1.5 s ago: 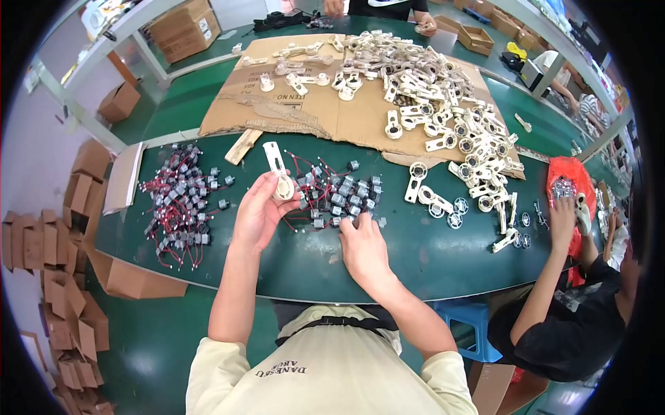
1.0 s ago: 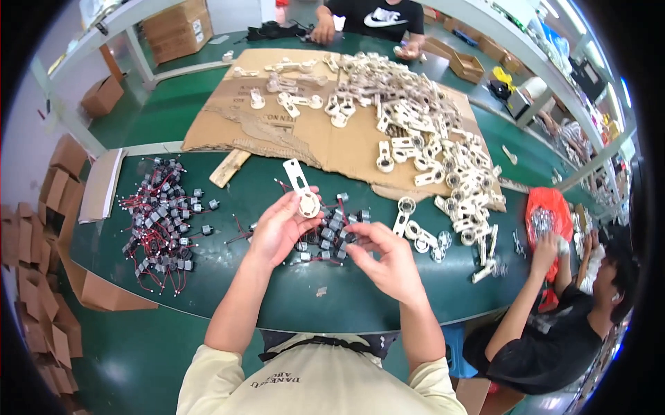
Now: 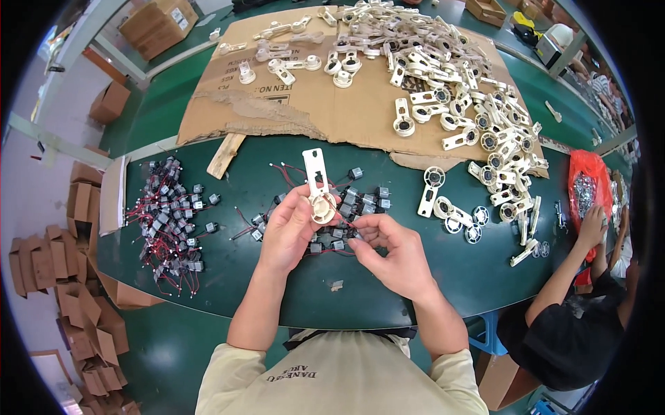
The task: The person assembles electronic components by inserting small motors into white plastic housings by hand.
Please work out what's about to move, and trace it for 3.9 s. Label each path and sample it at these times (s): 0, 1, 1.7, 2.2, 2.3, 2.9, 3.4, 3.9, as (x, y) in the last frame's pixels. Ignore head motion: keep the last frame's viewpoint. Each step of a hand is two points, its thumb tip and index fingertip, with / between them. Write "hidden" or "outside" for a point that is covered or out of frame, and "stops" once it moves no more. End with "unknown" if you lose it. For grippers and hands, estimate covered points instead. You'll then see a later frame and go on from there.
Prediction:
white plastic housing: (319, 187) (339, 212) (330, 199) (340, 202) (350, 197) (355, 202) (350, 204) (448, 182)
small motor with red and black wires: (353, 232) (360, 224) (343, 219) (345, 223) (354, 216) (361, 223) (355, 227) (465, 195)
left hand: (299, 200)/(323, 186) (348, 235)/(345, 201) (348, 225)/(347, 198) (348, 225)/(352, 209) (349, 222)/(351, 199) (354, 234)/(351, 212) (355, 233)/(347, 216) (280, 211)/(270, 187)
right hand: (352, 245)/(356, 225) (361, 234)/(366, 216) (355, 232)/(357, 212) (358, 230)/(361, 210) (363, 224)/(367, 204) (360, 222)/(361, 211) (353, 227)/(357, 211) (454, 190)/(468, 179)

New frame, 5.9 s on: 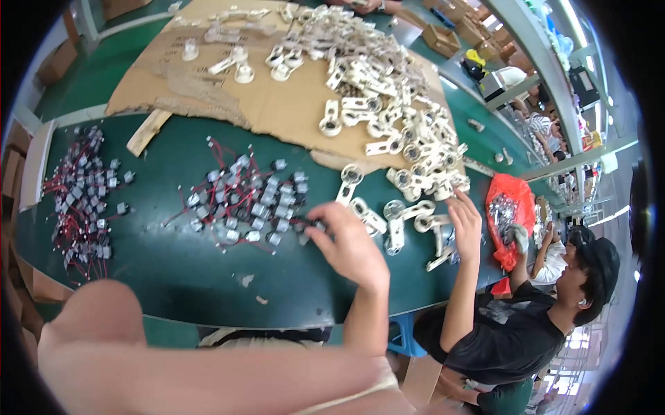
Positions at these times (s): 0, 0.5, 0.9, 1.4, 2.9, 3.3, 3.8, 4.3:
white plastic housing: (226, 62) (254, 48) (266, 64) (263, 171) (279, 189) (290, 185) (268, 191) (278, 194)
small motor with red and black wires: (317, 225) (314, 230) (339, 198) (305, 221) (303, 212) (300, 208) (279, 212) (282, 216)
left hand: (154, 400)/(152, 380) (270, 64)/(252, 61) (264, 82)/(249, 84) (253, 187)/(265, 169) (276, 214)/(279, 179) (282, 209)/(285, 185) (283, 220)/(283, 191) (287, 224)/(293, 202)
right hand: (319, 230)/(324, 217) (309, 245)/(311, 227) (329, 209)/(330, 191) (296, 234)/(298, 211) (295, 224)/(304, 204) (295, 222)/(306, 205) (300, 221)/(300, 200) (296, 228)/(299, 203)

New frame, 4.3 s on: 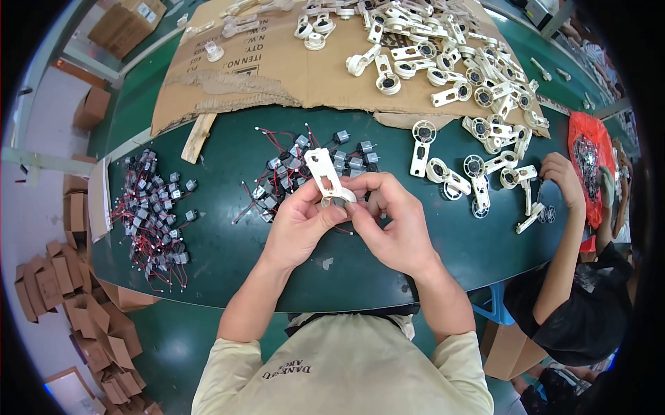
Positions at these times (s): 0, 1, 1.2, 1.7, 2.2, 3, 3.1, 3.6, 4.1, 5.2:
white plastic housing: (328, 178) (346, 180) (351, 176) (334, 180) (330, 165) (332, 172) (334, 173) (361, 147) hidden (464, 135)
white plastic housing: (363, 60) (363, 60) (363, 60) (363, 60) (363, 60) (363, 60) (363, 60) (363, 60) (363, 60) (298, 151)
small motor with red and black wires: (337, 201) (353, 199) (356, 197) (340, 205) (340, 190) (347, 197) (348, 198) (385, 168) hidden hidden
left hand: (342, 208)/(347, 183) (349, 210)/(342, 185) (348, 210)/(343, 185) (344, 215)/(326, 199) (331, 199)/(327, 178) (340, 210)/(335, 183) (340, 212)/(335, 186) (331, 164)/(330, 141) (345, 53)/(333, 45) (291, 169)/(306, 152)
right hand: (354, 210)/(351, 185) (351, 199)/(355, 181) (350, 195)/(352, 177) (339, 203)/(341, 190) (347, 198)/(345, 176) (349, 193)/(346, 180) (350, 192)/(344, 180) (401, 163)/(399, 149) (416, 156)/(424, 144) (379, 177)/(382, 155)

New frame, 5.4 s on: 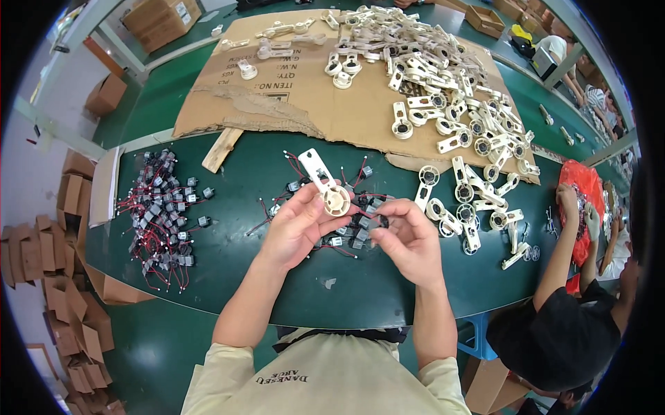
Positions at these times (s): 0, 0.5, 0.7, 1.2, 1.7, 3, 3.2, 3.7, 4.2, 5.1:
white plastic housing: (325, 183) (343, 199) (349, 201) (348, 198) (348, 203) (367, 202) (371, 205) (373, 197) (475, 158) hidden
small motor with red and black wires: (380, 222) (370, 223) (366, 222) (353, 219) (351, 221) (365, 222) (367, 224) (365, 221) hidden hidden
bunch of white plastic housings: (343, 70) (343, 70) (343, 70) (343, 70) (343, 70) (343, 70) (343, 70) (343, 70) (344, 65) (431, 90)
left hand: (319, 197)/(337, 184) (339, 220)/(347, 194) (347, 227)/(349, 200) (351, 223)/(351, 199) (351, 223)/(357, 201) (357, 231)/(355, 211) (360, 234)/(358, 215) (364, 228)/(353, 211) (351, 80)/(334, 65) (436, 88)/(432, 91)
right hand: (375, 232)/(381, 210) (363, 236)/(369, 214) (360, 236)/(365, 213) (363, 229)/(366, 214) (362, 229)/(368, 213) (363, 220)/(364, 210) (368, 219)/(366, 209) (366, 223)/(367, 208) (446, 189)/(463, 175) (403, 184)/(407, 171)

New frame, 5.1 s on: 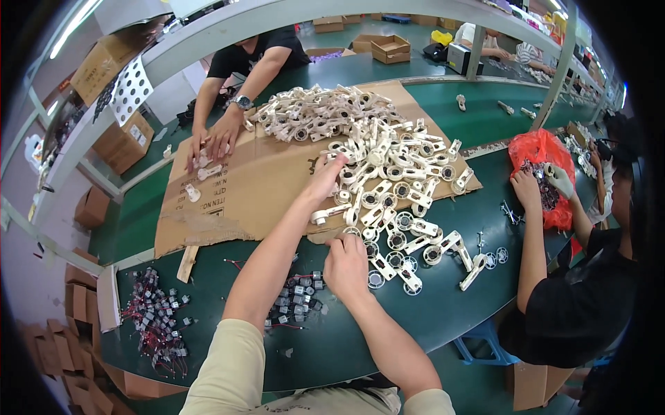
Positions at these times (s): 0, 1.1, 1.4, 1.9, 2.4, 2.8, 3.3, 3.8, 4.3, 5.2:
white plastic housing: (330, 213) (311, 219) (317, 217) (243, 254) (237, 278) (246, 278) (261, 284) (274, 290) (270, 289) (280, 284)
small motor with red and black wires: hidden hidden hidden (322, 270) (326, 271) (305, 298) (295, 306) (291, 303) (275, 301) (283, 302)
left hand: (337, 155)/(341, 157) (300, 207)/(294, 199) (317, 223)/(309, 211) (244, 258)/(252, 251) (236, 287)/(249, 275) (245, 291)/(254, 275) (260, 303)/(266, 281) (283, 313)/(279, 292) (281, 310)/(275, 288) (284, 306)/(285, 290)
right hand: (331, 255)/(329, 244) (318, 285)/(314, 271) (314, 282)/(308, 271) (319, 284)/(321, 262) (325, 276)/(325, 264) (304, 302)/(302, 292) (289, 313)/(292, 302) (290, 311)/(290, 295) (288, 309)/(289, 295) (293, 301)/(291, 293)

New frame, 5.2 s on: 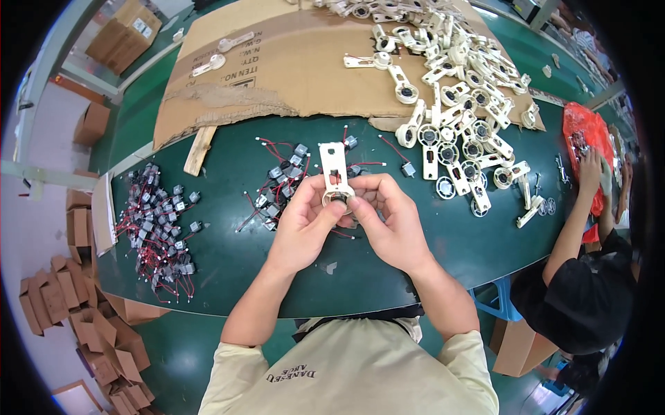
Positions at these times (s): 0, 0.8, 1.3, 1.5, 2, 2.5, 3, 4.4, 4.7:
white plastic housing: (336, 174) (351, 183) (341, 188) (342, 182) hidden hidden hidden hidden hidden
small motor with red and black wires: (338, 200) (354, 202) (344, 210) (345, 204) hidden hidden hidden hidden hidden
heap of small wired motors: (158, 230) (158, 230) (158, 230) (158, 230) (158, 230) (158, 230) (171, 229) (236, 236) (286, 208)
left hand: (339, 205)/(340, 183) (349, 213)/(344, 189) (351, 216)/(331, 203) (346, 211)/(337, 194) (267, 208)/(264, 190) (118, 205)/(119, 202) (164, 177)/(169, 168) (269, 279)/(204, 255) (333, 258)/(264, 222)
right hand: (353, 199)/(350, 187) (350, 198)/(351, 185) (345, 209)/(350, 194) (352, 202)/(356, 190) (387, 142)/(391, 122) (380, 141)/(380, 123) (293, 179)/(286, 158) (211, 198)/(228, 184) (271, 154)/(285, 147)

